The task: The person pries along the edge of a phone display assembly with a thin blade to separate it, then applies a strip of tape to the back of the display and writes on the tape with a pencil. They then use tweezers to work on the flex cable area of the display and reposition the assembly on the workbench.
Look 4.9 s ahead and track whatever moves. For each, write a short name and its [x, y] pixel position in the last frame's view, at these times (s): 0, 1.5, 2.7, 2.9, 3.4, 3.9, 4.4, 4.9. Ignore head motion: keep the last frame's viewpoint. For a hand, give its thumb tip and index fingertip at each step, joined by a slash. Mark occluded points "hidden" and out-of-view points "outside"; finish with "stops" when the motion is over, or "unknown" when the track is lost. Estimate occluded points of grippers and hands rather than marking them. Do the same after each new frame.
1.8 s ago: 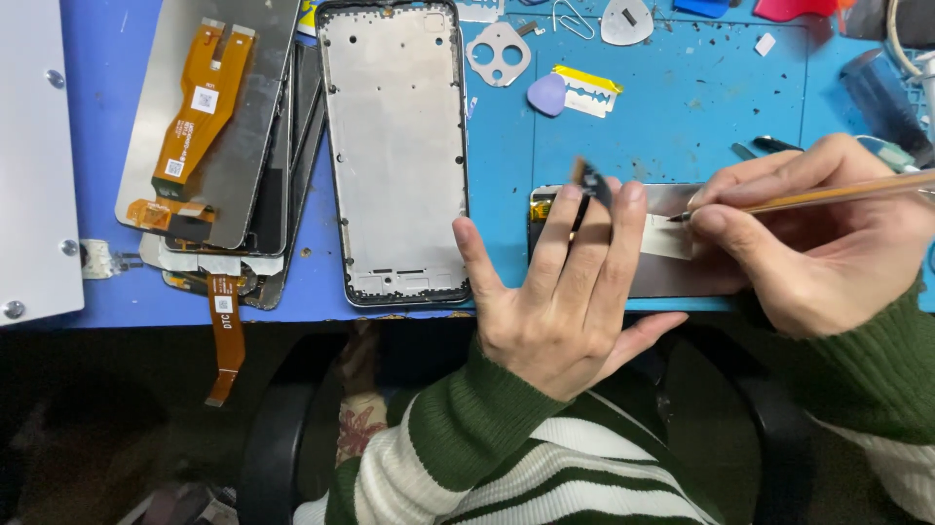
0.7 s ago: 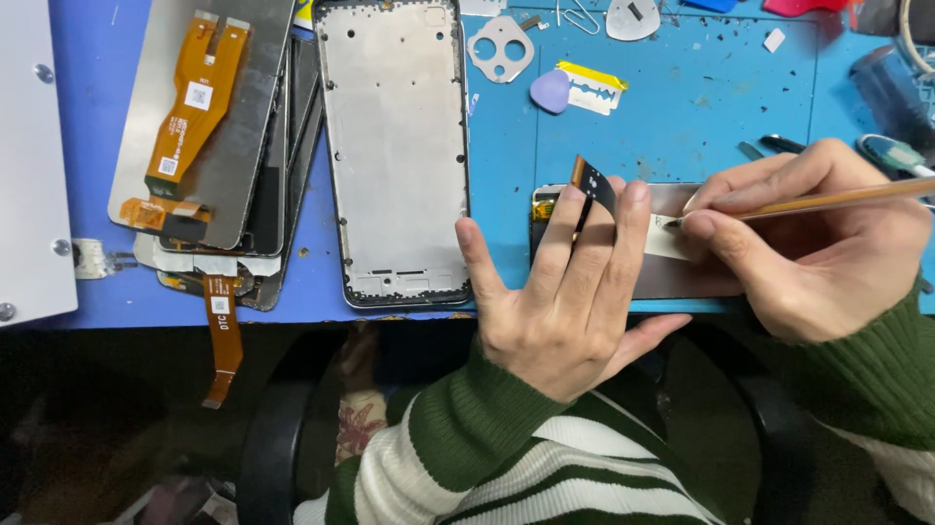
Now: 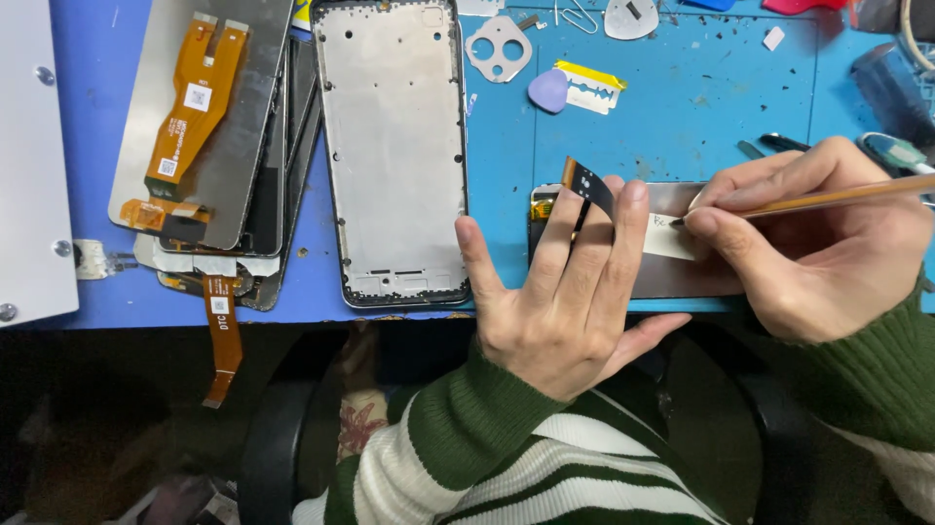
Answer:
orange pencil: [811, 201] [821, 204] [810, 212] [808, 213] [881, 185] outside outside outside
left hand: [701, 305]/[633, 191] [703, 305]/[634, 193] [700, 304]/[630, 189] [695, 305]/[631, 187] [702, 311]/[629, 193] [698, 316]/[620, 193] [710, 333]/[661, 195] [712, 326]/[648, 191]
right hand: [693, 203]/[749, 212] [713, 202]/[775, 210] [687, 212]/[729, 220] [689, 219]/[726, 221] [792, 192]/[839, 173] outside outside unknown

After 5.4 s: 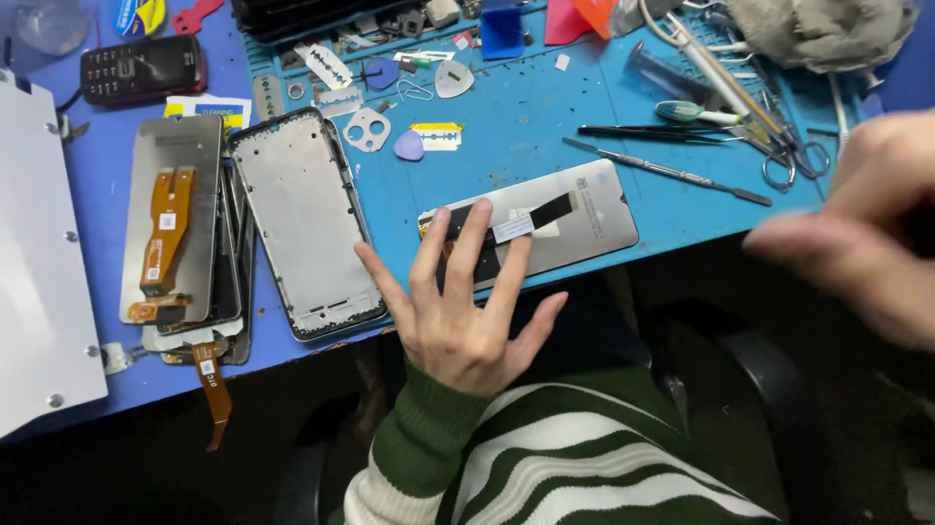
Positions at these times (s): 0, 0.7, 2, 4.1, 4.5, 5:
phone display assembly with black flex cable: [532, 227] [540, 232] [595, 226] [531, 285] [526, 302] [531, 295]
black tweezers: [657, 134] [657, 134] [657, 134] [718, 177] [738, 192] [739, 202]
thin metal spatula blade tool: [666, 171] [661, 178] [691, 160] stops
small piece of yellow translucent tape: hidden hidden [555, 114] [521, 195] [529, 214] [535, 214]
left hand: [568, 289]/[523, 241] [591, 249]/[506, 187] [527, 364]/[467, 280] [530, 263]/[537, 241] [522, 281]/[536, 262] [526, 281]/[543, 255]
right hand: [760, 231]/[810, 243] [675, 176]/[686, 166] [671, 269]/[674, 243] [689, 149]/[667, 162] [687, 193]/[693, 186] unknown

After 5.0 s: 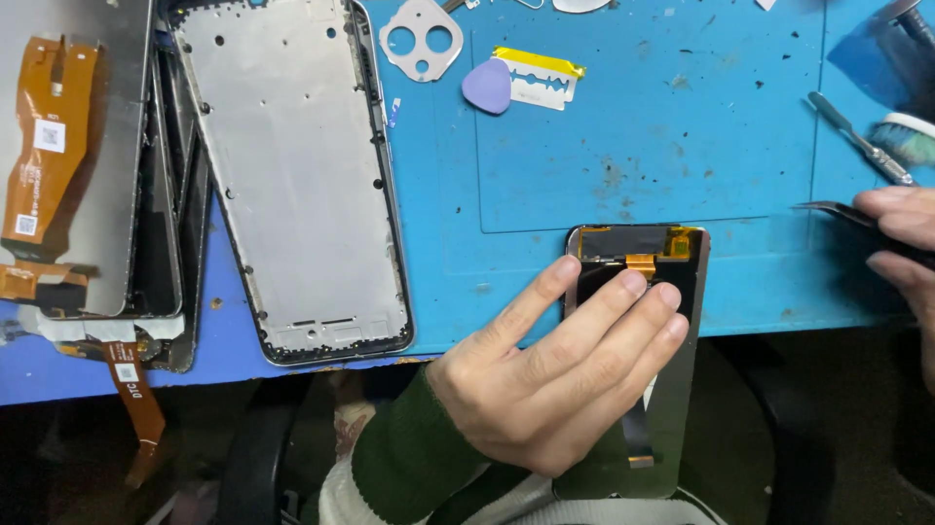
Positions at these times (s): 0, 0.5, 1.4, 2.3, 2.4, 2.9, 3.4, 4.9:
black tweezers: [886, 226] [878, 238] [809, 269] [810, 280] [799, 292] [799, 293] [812, 296] [797, 299]
small piece of yellow translucent tape: [678, 244] [674, 244] [668, 239] [657, 241] [658, 242] stops
left hand: [650, 371]/[677, 323] [657, 358]/[675, 320] [660, 355]/[682, 307] [657, 345]/[675, 308] [660, 339]/[677, 309] [656, 348]/[677, 309] [653, 352]/[680, 310] [656, 356]/[681, 314]

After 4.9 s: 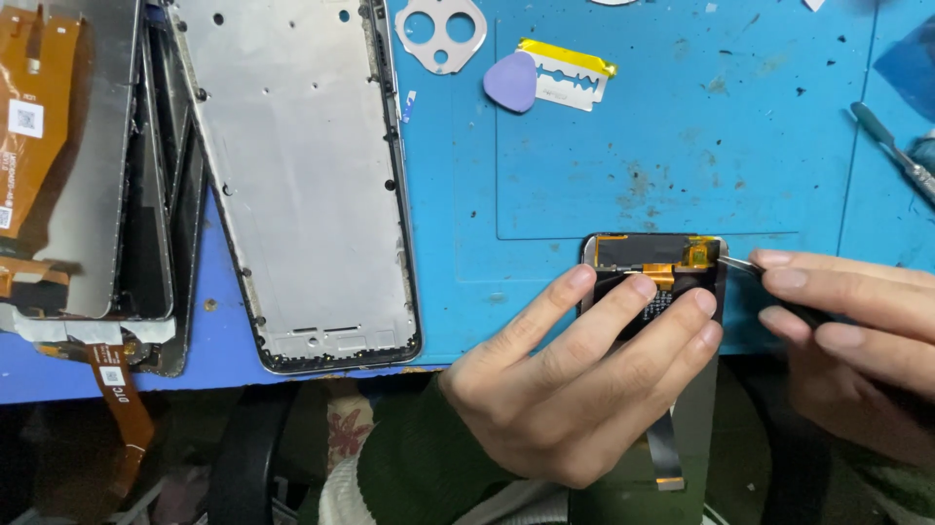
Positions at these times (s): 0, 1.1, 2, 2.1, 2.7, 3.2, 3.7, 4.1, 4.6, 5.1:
phone display assembly with black flex cable: [649, 379] [649, 380] [648, 380] [648, 380] [646, 377] [648, 379] [650, 382] [667, 396] [656, 326] [655, 332]
black tweezers: [825, 309] [830, 291] [840, 265] [847, 265] [863, 233] [900, 241] [924, 252] outside outside outside
small piece of yellow translucent tape: [700, 252] [698, 254] [695, 245] [695, 242] [708, 212] [714, 204] [731, 221] [798, 193] [799, 210] hidden
left hand: [688, 374]/[714, 328] [689, 373]/[714, 329] [690, 371]/[716, 329] [689, 374]/[718, 329] [688, 377]/[720, 335] [699, 377]/[731, 354] [703, 383]/[731, 362] [739, 407]/[770, 390] [715, 384]/[756, 315] [838, 361]/[855, 288]
right hand: [794, 345]/[835, 341] [791, 284]/[776, 267] [791, 239]/[763, 251] [796, 282]/[747, 261] [812, 221]/[779, 209] [814, 168]/[804, 212] [854, 197]/[835, 225] outside outside [853, 262]/[932, 277]

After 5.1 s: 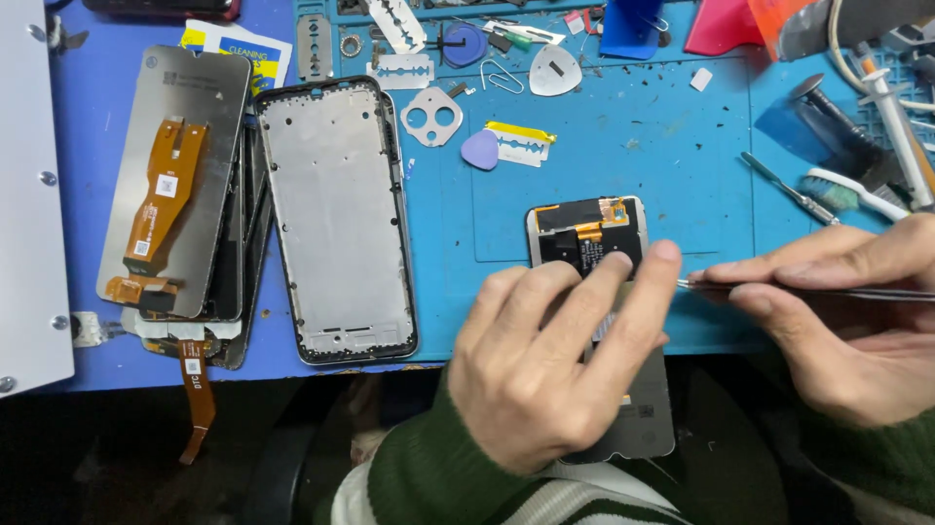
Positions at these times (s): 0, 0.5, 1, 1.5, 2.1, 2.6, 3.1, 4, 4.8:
phone display assembly with black flex cable: [599, 327] [601, 321] [601, 321] [601, 321] [601, 321] [601, 321] [601, 321] [601, 316] [590, 310]
black tweezers: [818, 292] [798, 319] [797, 294] [802, 278] [801, 267] [795, 265] [785, 235] [754, 195] [775, 319]
left hand: [668, 303]/[670, 257] [634, 313]/[652, 296] [502, 419]/[518, 415] [460, 423]/[439, 412] [312, 408]/[322, 414] [328, 471]/[314, 480] [437, 460]/[417, 434] [624, 347]/[663, 288] [584, 448]/[603, 354]
right hand: [740, 271]/[791, 276] [740, 317]/[761, 316] [762, 290]/[796, 274] [759, 268]/[780, 259] [758, 258]/[799, 235] [745, 253]/[791, 232] [717, 228]/[763, 211] [653, 166]/[717, 194] [706, 320]/[753, 313]

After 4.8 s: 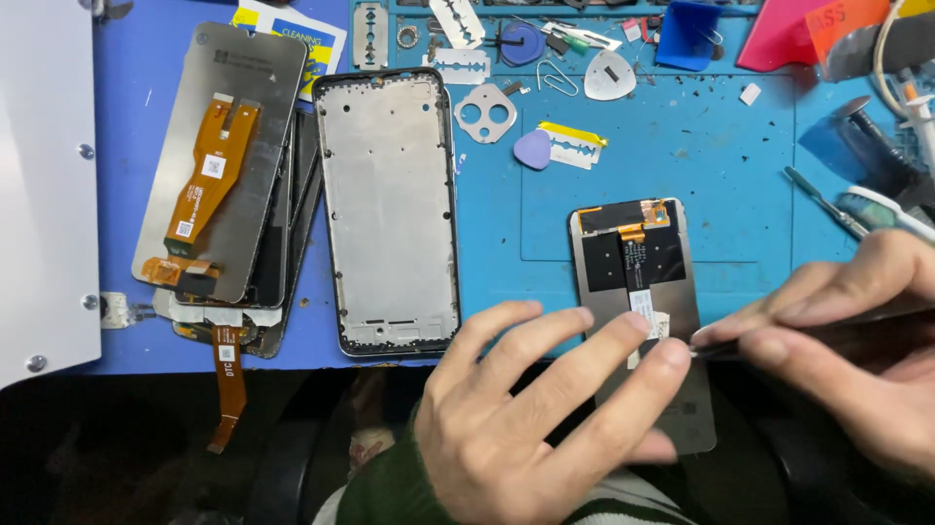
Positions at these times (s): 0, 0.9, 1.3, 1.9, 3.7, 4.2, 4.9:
black tweezers: [825, 332] [821, 271] [832, 320] [820, 398] [871, 183] [830, 206] [807, 206]
left hand: [667, 447]/[673, 356] [516, 406]/[526, 408] [651, 374]/[673, 367] [670, 400]/[623, 372] unknown
right hand: [752, 331]/[802, 326] [786, 279]/[815, 241] [747, 354]/[785, 322] [695, 406]/[732, 375] [793, 187]/[864, 163] [754, 210]/[815, 186] [749, 202]/[792, 192]

